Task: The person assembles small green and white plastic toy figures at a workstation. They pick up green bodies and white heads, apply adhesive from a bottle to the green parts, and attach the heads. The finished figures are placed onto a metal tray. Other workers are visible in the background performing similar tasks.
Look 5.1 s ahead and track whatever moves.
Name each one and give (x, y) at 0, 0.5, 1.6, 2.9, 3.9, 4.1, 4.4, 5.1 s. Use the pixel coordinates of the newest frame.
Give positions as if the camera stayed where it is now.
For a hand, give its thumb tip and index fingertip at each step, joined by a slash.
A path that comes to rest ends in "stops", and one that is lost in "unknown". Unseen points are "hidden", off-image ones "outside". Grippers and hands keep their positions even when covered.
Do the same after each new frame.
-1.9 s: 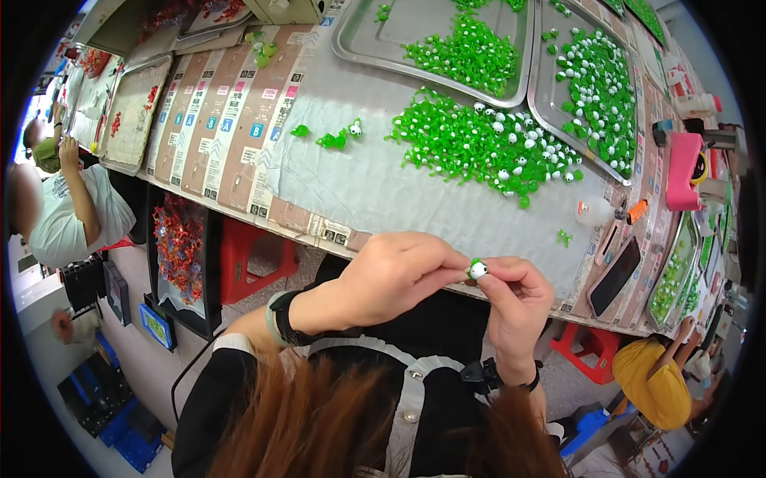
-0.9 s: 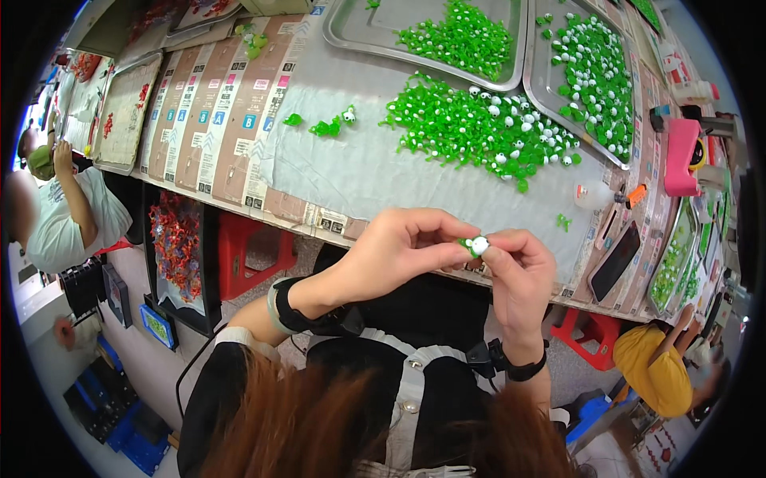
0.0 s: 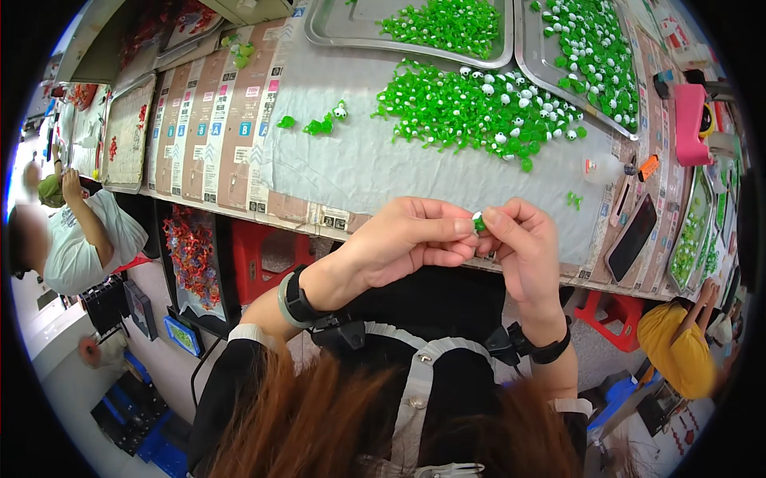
green and white toy figure: (479, 222) (470, 206) (491, 237) hidden hidden hidden hidden hidden
translucent glue bottle: (602, 170) (602, 170) (602, 170) (609, 171) (546, 265) (544, 263) (561, 270) (553, 269)
small green toy body: hidden hidden hidden (429, 176) (450, 196) (451, 198) stops
left hand: (460, 220)/(471, 224) (461, 218)/(467, 202) (470, 236)/(480, 230) (409, 174)/(425, 169) (424, 196)/(442, 195) unknown
right hand: (492, 213)/(489, 218) (484, 224)/(483, 204) (494, 245)/(496, 232) (601, 168)/(613, 152) (508, 289)/(577, 250) (505, 288)/(572, 247) (531, 297)/(587, 252) (522, 290)/(578, 253)

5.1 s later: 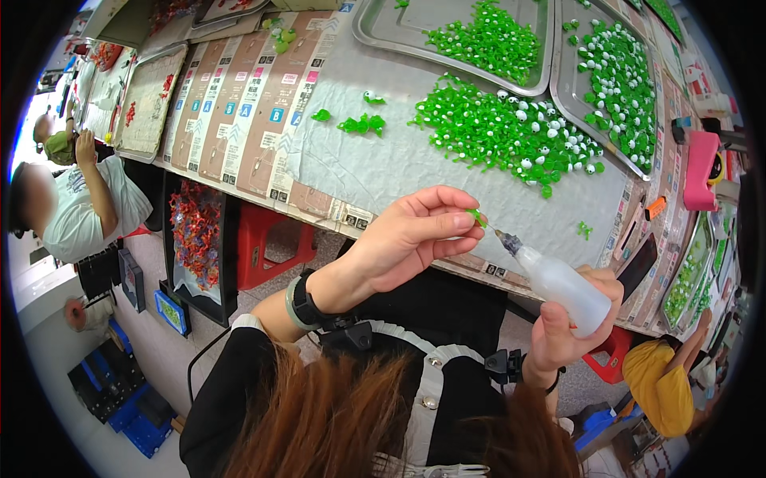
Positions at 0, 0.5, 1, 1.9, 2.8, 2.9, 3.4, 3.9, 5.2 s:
translucent glue bottle: (566, 292) (625, 231) (621, 202) stops
small green toy body: (478, 219) (457, 207) (452, 201) (482, 220) (489, 241) (489, 243) (484, 251) (486, 256) hidden
white and green toy head: (546, 191) (546, 191) (546, 191) (507, 227) (497, 243) (497, 245) (493, 254) (496, 257) (496, 244)
left hand: (460, 217)/(469, 205) (445, 206)/(455, 199) (438, 201)/(445, 197) (468, 222)/(475, 214) (475, 246)/(479, 233) (476, 247)/(479, 236) (474, 257)/(483, 246) (475, 260)/(493, 243) (480, 242)/(491, 244)
right hand: (537, 308)/(588, 280) (620, 240)/(636, 234) (594, 216)/(610, 212) (516, 238)/(514, 217) (502, 250)/(504, 240) (501, 253)/(504, 242) (498, 262)/(501, 252) (501, 263)/(504, 256) (505, 239)/(500, 241)

